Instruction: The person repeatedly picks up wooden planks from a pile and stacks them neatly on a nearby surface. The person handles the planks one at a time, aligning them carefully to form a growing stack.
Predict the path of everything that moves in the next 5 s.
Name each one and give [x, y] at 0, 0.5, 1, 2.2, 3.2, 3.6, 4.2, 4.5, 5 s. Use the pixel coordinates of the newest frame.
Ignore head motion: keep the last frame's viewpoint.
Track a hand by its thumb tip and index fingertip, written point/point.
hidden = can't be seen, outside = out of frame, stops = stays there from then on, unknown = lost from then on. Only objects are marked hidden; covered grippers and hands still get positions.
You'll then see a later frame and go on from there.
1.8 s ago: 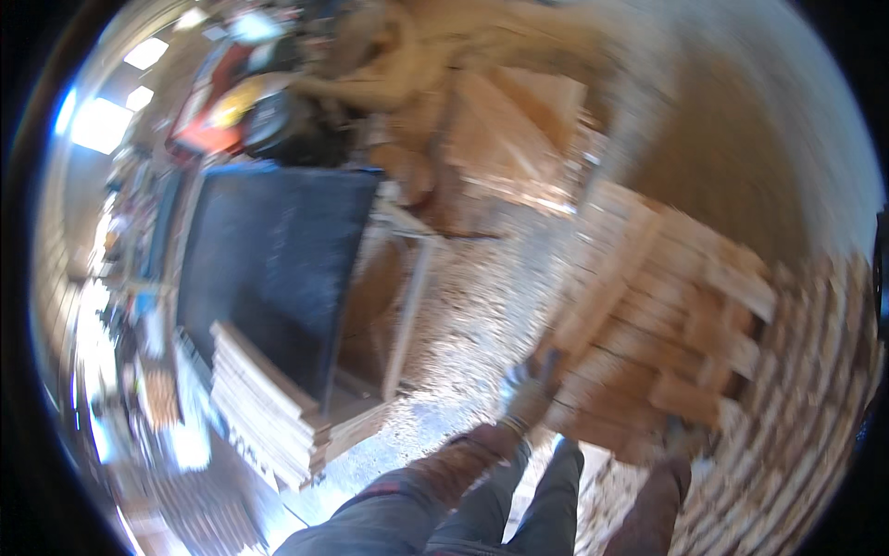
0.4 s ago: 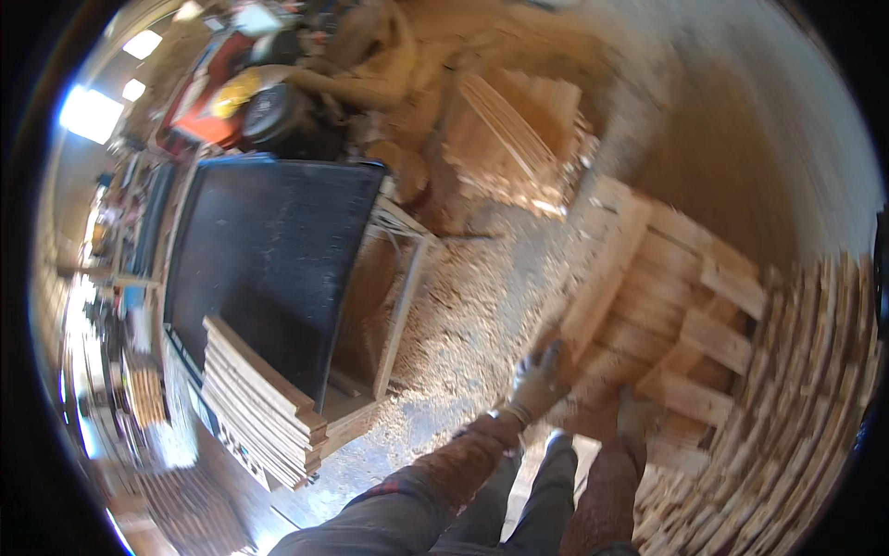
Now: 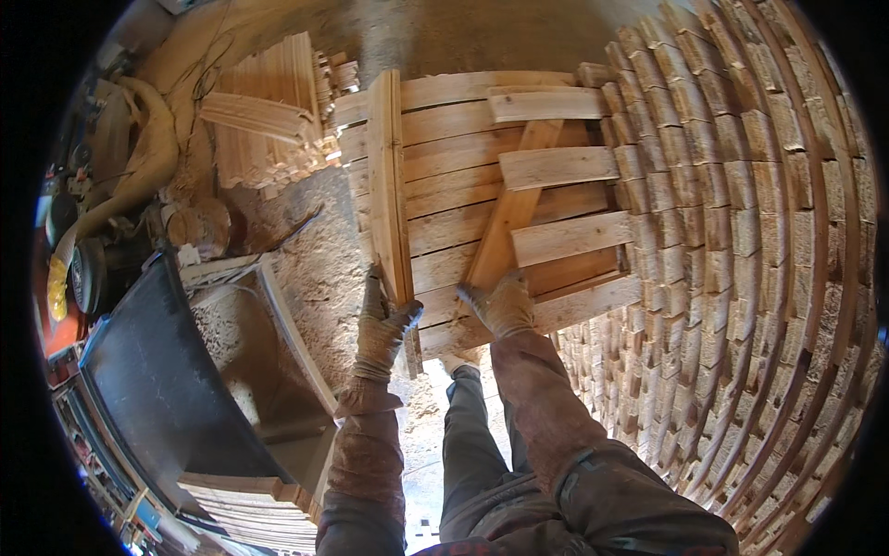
bundle of wide wooden planks: [389, 195] [413, 219] [413, 219] [413, 219] [408, 209] [475, 236] [420, 223] [398, 241] [292, 303]
orange-brown wooden plank: [511, 208] [511, 211] [511, 213] [497, 236] [443, 366] [368, 308] hidden hidden hidden
knotty pale wooden plank: [583, 303] [583, 303] [583, 303] [583, 303] [583, 303] [583, 303] [582, 307] [527, 321] [425, 365]
left hand: [421, 304]/[383, 261] [504, 301]/[471, 255] [496, 294]/[471, 257] [484, 334]/[446, 299] [428, 453]/[396, 435] [423, 460]/[368, 421] [457, 323]/[402, 295] [416, 335]/[381, 303] [306, 393]/[281, 361]
right hand: [466, 285]/[516, 276] [485, 210]/[541, 208] [483, 203]/[543, 208] [478, 210]/[545, 198] [369, 225]/[420, 175] [455, 247]/[454, 217] [551, 321]/[549, 266] [503, 337]/[486, 305] [368, 501]/[351, 490]

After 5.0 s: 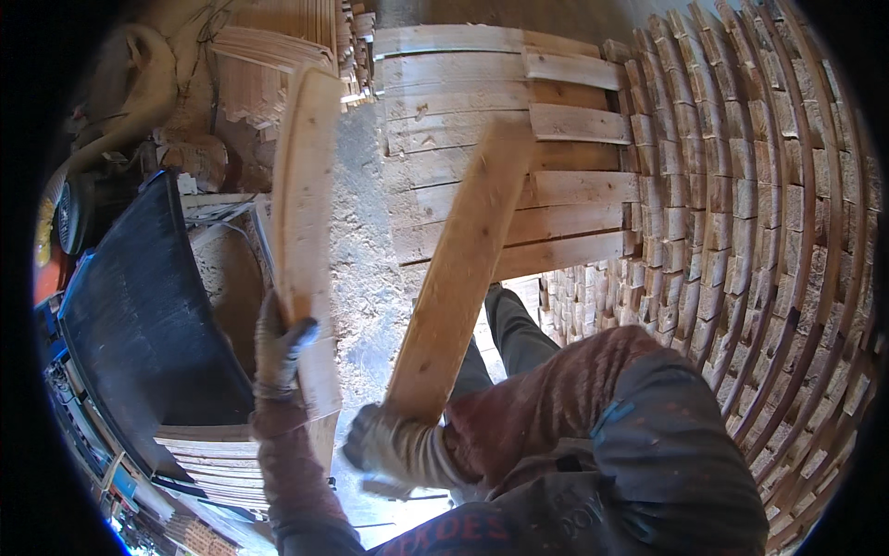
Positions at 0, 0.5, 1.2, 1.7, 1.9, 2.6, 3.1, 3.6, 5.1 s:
bundle of wide wooden planks: [306, 222] [423, 149] [449, 138] [339, 148] [349, 163] [438, 158] [451, 142] [442, 145] [203, 419]
knotty pale wooden plank: [456, 278] [499, 158] hidden hidden hidden hidden hidden hidden hidden
pale wooden plank: [581, 189] [581, 189] [593, 182] [538, 218] [521, 232] [493, 168] hidden hidden hidden
left hand: [313, 318]/[285, 285] [452, 236]/[400, 211] [475, 218]/[423, 156] [339, 258]/[284, 197] [366, 268]/[301, 218] [464, 232]/[407, 181] [497, 212]/[442, 161] [485, 209]/[441, 163] [179, 403]/[160, 400]
right hand: [373, 440]/[356, 427] [478, 242]/[484, 205] [560, 198]/[563, 163] [433, 276]/[422, 246] [498, 230]/[553, 214] [473, 130]/[485, 123] [504, 151]/[499, 150] [480, 274]/[476, 240] [213, 408]/[189, 383]

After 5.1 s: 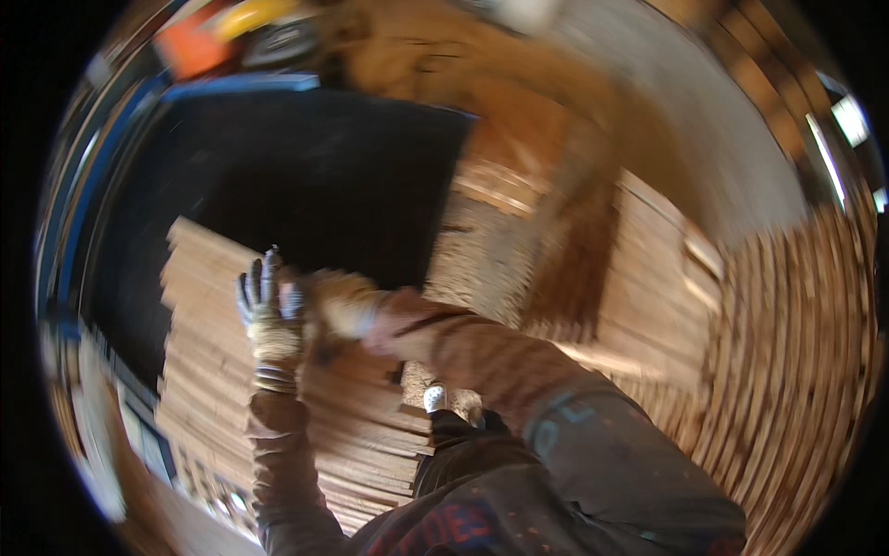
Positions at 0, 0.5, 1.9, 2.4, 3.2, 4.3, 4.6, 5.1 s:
bundle of wide wooden planks: [306, 327] [290, 314] hidden [251, 246] stops
small bundle of wooden planks: [514, 122] [514, 122] [488, 111] [480, 86] [271, 203] hidden hidden hidden
large bundle of wooden planks: [500, 136] [500, 136] [500, 136] [500, 136] [500, 136] [480, 126] [474, 126] [472, 119]
left hand: [291, 284]/[271, 256] [301, 283]/[292, 290] [451, 174]/[439, 133] [459, 162]/[443, 130] [284, 241]/[256, 246] [455, 125]/[438, 124] [452, 119]/[432, 124] [450, 115]/[437, 121]
right hand: [322, 330]/[316, 283] [600, 279]/[621, 268] [504, 151]/[517, 130] [511, 105]/[501, 106] [301, 248]/[293, 213] [506, 179]/[494, 194] [480, 162]/[465, 181] [473, 135]/[491, 150]

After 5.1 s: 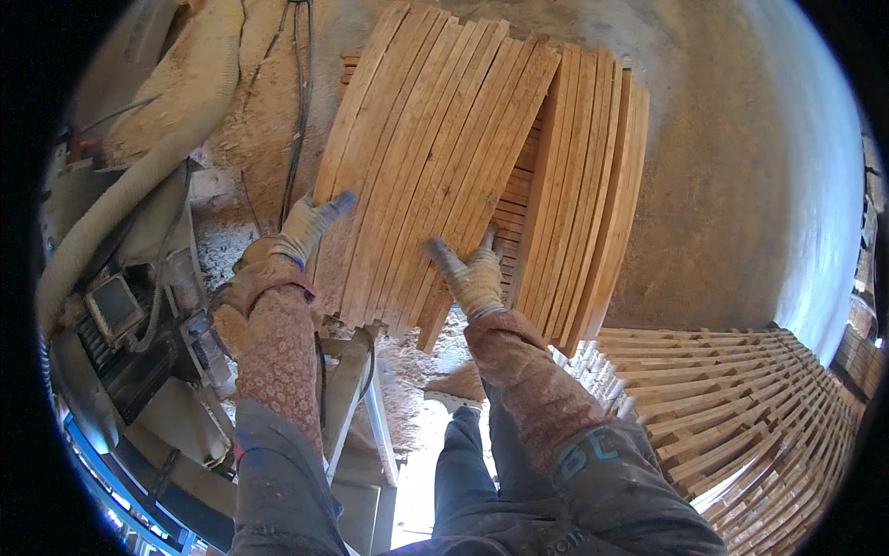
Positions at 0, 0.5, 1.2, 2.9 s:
large bundle of wooden planks: [420, 174] [377, 321] outside hidden
narrow bundle of wooden planks: [586, 197] [586, 197] hidden [561, 191]
left hand: [355, 197]/[342, 193] [314, 382]/[281, 303] outside outside
right hand: [431, 247]/[490, 229] [457, 381]/[481, 313] outside [583, 267]/[599, 251]

